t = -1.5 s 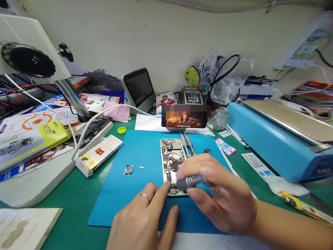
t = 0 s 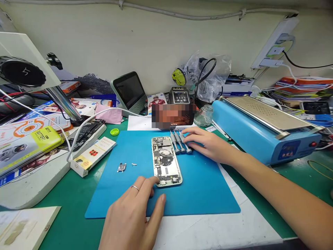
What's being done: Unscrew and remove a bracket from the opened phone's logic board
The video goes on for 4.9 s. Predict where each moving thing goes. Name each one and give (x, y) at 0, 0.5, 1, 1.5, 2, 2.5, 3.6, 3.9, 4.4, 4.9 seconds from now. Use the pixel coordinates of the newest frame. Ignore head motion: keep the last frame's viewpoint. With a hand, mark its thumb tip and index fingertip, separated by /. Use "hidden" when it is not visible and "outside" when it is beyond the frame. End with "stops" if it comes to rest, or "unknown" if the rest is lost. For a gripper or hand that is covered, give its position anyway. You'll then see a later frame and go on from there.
small black phone component: (193, 147) (194, 148) (200, 152) (200, 151) (200, 150) hidden hidden hidden hidden hidden
left hand: (157, 191)/(159, 183) (158, 192)/(158, 182) (158, 193)/(159, 182) (158, 192)/(159, 180) (158, 192)/(158, 180) (158, 191)/(158, 180) (158, 192)/(157, 179) (158, 191)/(157, 178) stops
right hand: (189, 144)/(183, 145) (196, 142)/(187, 145) (197, 143)/(191, 148) (199, 145)/(195, 147) (199, 154)/(198, 153) (184, 148)/(180, 149) (186, 152)/(183, 150) (182, 152)/(184, 152) (181, 151)/(184, 152) (186, 151)/(187, 150)

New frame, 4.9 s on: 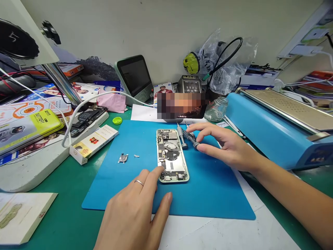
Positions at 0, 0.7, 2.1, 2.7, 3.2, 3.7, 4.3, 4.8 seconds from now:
grey precision screwdriver: (191, 138) (221, 161) (225, 170) (209, 158) (202, 152) (199, 156) (192, 154) (191, 157)
right hand: (197, 146)/(197, 145) (207, 134)/(211, 145) (209, 167)/(202, 171) (199, 161)/(189, 156) (197, 154)/(188, 140) (199, 159)/(201, 136) (189, 154)/(188, 137) (187, 161)/(185, 140)

